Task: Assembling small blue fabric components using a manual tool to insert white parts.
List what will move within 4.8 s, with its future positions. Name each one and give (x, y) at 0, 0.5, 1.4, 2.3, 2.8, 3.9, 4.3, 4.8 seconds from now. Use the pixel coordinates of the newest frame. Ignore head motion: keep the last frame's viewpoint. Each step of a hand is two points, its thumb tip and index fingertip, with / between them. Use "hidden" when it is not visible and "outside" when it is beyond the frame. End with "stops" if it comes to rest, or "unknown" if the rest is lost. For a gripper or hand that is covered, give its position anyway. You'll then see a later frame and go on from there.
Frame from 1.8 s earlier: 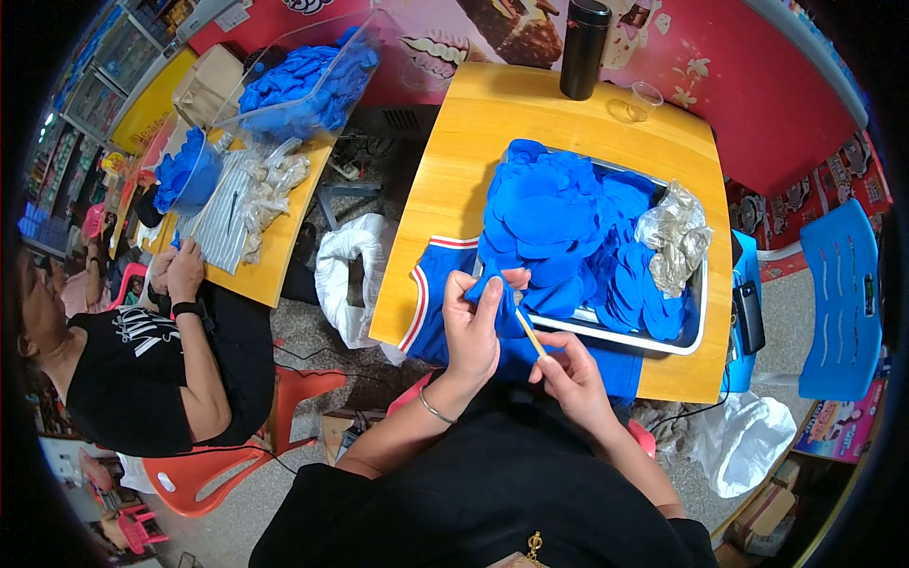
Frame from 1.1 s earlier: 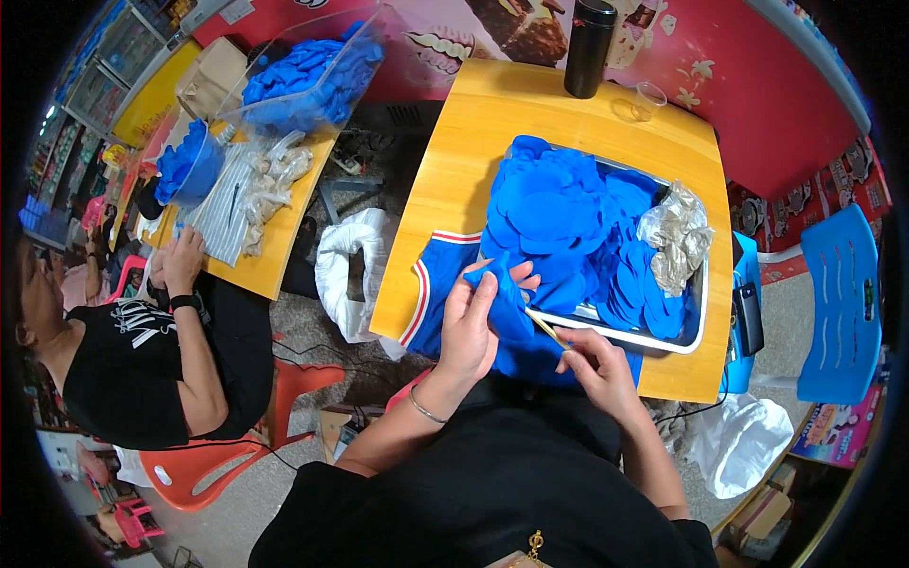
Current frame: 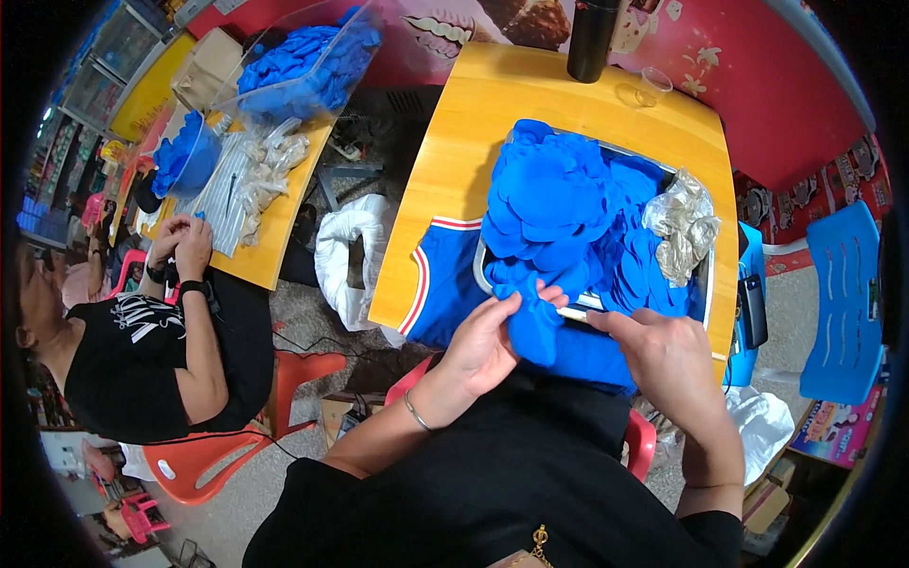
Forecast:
blue fabric piece: (533, 324) (531, 326) (514, 328) (514, 317) (509, 319) (506, 309) (507, 310) (503, 303)
thin wooden stick: (585, 317) (575, 315) (575, 334) (564, 337) (563, 315) (550, 340) (551, 337) (545, 329)
left hand: (520, 287)/(544, 275) (522, 288)/(550, 276) (482, 283)/(528, 267) (495, 286)/(512, 273) (490, 282)/(515, 264) (506, 293)/(512, 274) (513, 292)/(505, 261) (492, 262)/(486, 269)
right hand: (634, 338)/(607, 314) (627, 338)/(596, 314) (593, 344)/(576, 328) (579, 345)/(562, 328) (598, 336)/(577, 316) (564, 343)/(546, 323) (558, 347)/(546, 328) (555, 345)/(541, 323)

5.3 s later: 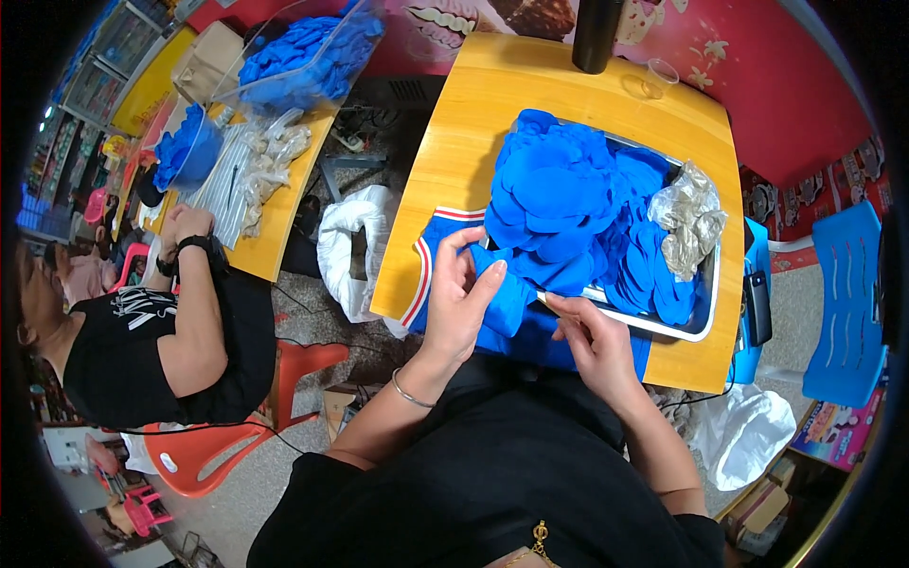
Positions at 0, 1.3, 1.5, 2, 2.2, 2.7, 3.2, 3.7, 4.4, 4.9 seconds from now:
blue fabric piece: (506, 293) (517, 295) (520, 298) (542, 294) (549, 315) (579, 285) (685, 307) (720, 328) (600, 288) (565, 283)
thin wooden stick: (551, 304) (558, 301) (557, 300) (583, 294) (586, 301) (605, 237) (669, 240) (749, 247) (632, 229) (636, 266)
left hand: (502, 256)/(495, 246) (493, 259)/(512, 243) (507, 266)/(521, 247) (527, 258)/(548, 241) (537, 267)/(566, 254) (548, 264)/(579, 242) (503, 244)/(593, 242) (508, 236)/(598, 241) (574, 282)/(587, 256) (537, 250)/(570, 232)
right hand: (566, 322)/(553, 298) (588, 324)/(571, 301) (599, 325)/(575, 297) (611, 320)/(587, 291) (631, 324)/(603, 295) (566, 296)/(585, 269) (691, 312)/(674, 291) (647, 303)/(645, 286) (621, 270)/(617, 268) (657, 299)/(647, 280)

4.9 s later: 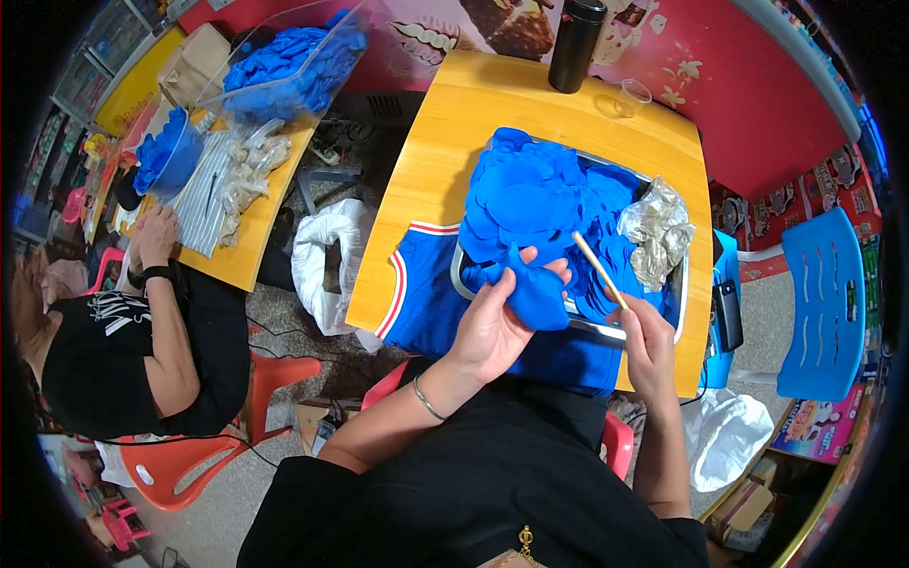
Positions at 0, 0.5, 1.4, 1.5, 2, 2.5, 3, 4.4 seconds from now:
blue fabric piece: (537, 294) (520, 305) (519, 311) (519, 310) (517, 303) (511, 290) (515, 296) (544, 312)
thin wooden stick: (605, 277) (593, 312) (579, 324) (577, 322) (559, 314) (558, 317) (560, 322) (562, 269)
left hand: (509, 262)/(541, 245) (493, 261)/(538, 259) (506, 274)/(533, 260) (513, 277)/(533, 257) (527, 287)/(534, 254) (522, 287)/(516, 246) (530, 302)/(522, 246) (487, 268)/(562, 274)
right hand: (625, 307)/(616, 290) (627, 327)/(621, 307) (588, 330)/(579, 311) (585, 329)/(576, 308) (578, 329)/(568, 312) (567, 325)/(559, 305) (564, 333)/(559, 309) (580, 305)/(599, 300)

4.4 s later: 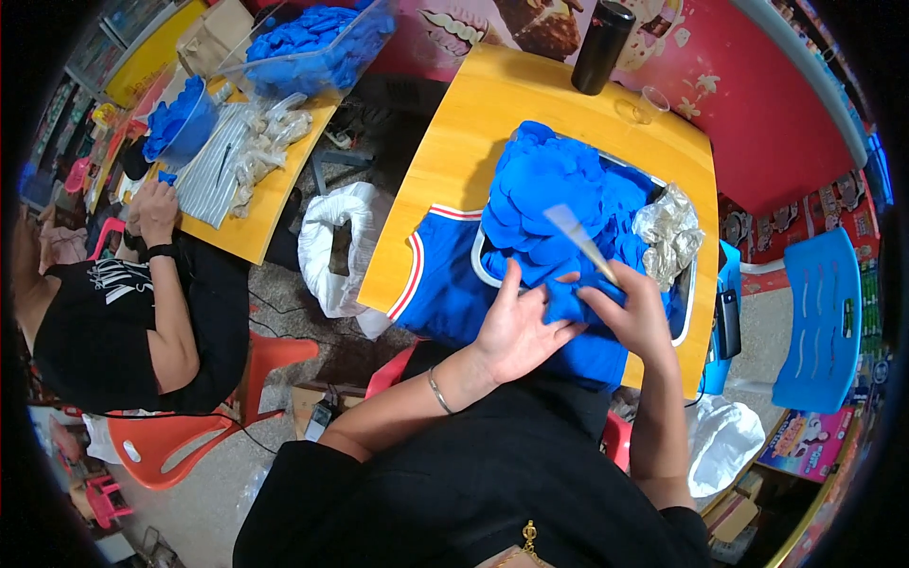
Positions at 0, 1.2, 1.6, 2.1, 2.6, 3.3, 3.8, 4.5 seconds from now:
blue fabric piece: (565, 301) (590, 290) (594, 290) (602, 291) (633, 295) (614, 279) (599, 269) (591, 293)
thin wooden stick: (594, 256) (644, 246) stops
left hand: (512, 253)/(584, 265) (567, 293)/(582, 271) (573, 302)/(592, 272) (583, 306)/(586, 284) (601, 327)/(597, 229) (615, 304)/(611, 255) (605, 344)/(596, 224) (597, 308)/(603, 270)
right hand: (602, 296)/(620, 293) (612, 303)/(616, 269) (626, 305)/(629, 285) (624, 305)/(639, 273) (638, 284)/(652, 252) (638, 278)/(647, 248) (636, 251)/(639, 239) (621, 294)/(624, 263)

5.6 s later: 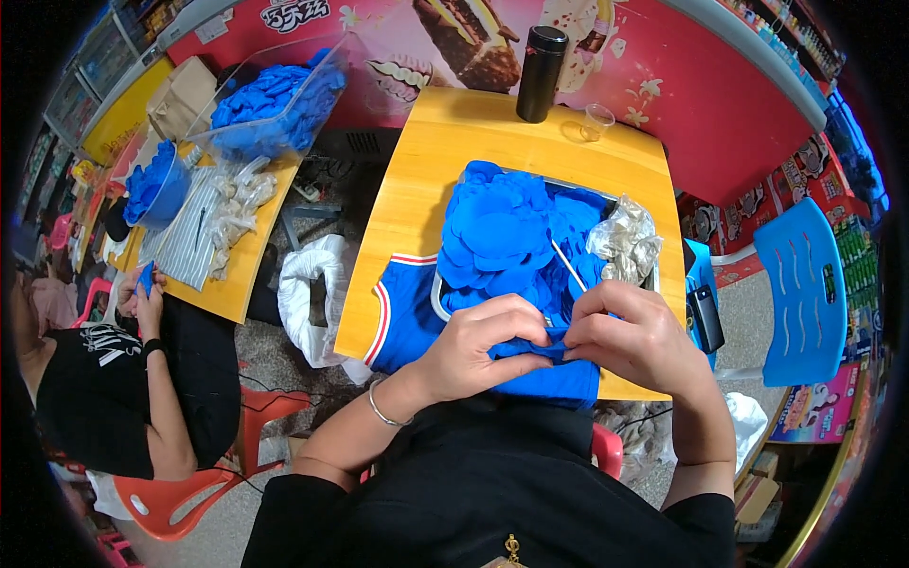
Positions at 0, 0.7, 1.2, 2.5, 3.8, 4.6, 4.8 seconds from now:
blue fabric piece: (540, 348) (551, 356) (551, 357) (553, 349) (550, 343) stops
left hand: (545, 357)/(545, 339) (543, 372)/(533, 361) (541, 370)/(532, 361) (542, 364)/(536, 354) (539, 357)/(529, 344) (549, 340)/(544, 332) (548, 347)/(547, 337)
right hand: (577, 349)/(585, 334) (566, 372)/(581, 356) (566, 368)/(584, 356) (570, 364)/(587, 351) (588, 348)/(588, 337) stops

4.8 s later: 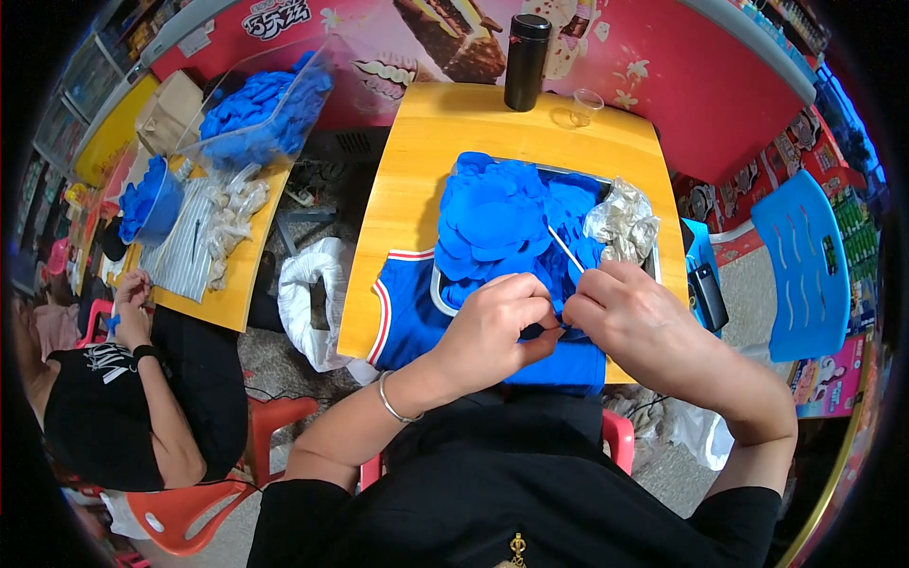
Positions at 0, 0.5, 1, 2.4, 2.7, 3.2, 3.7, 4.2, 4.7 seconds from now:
blue fabric piece: (560, 327) (564, 324) (569, 322) (571, 313) (580, 309) (583, 301) (602, 314) (700, 315) (702, 340)
left hand: (552, 334)/(550, 324) (555, 337)/(550, 329) (556, 331)/(557, 318) (556, 320)/(558, 312) (565, 317)/(568, 309) (592, 326)/(593, 280) (602, 305)/(601, 283) (620, 379)/(625, 365) (630, 405)/(631, 396)
right hand: (598, 328)/(593, 314) (610, 332)/(595, 317) (602, 324)/(596, 311) (606, 319)/(600, 307) (603, 315)/(604, 303) (612, 304)/(617, 299) (617, 308)/(623, 306) (702, 319)/(707, 327) (714, 341)/(715, 345)

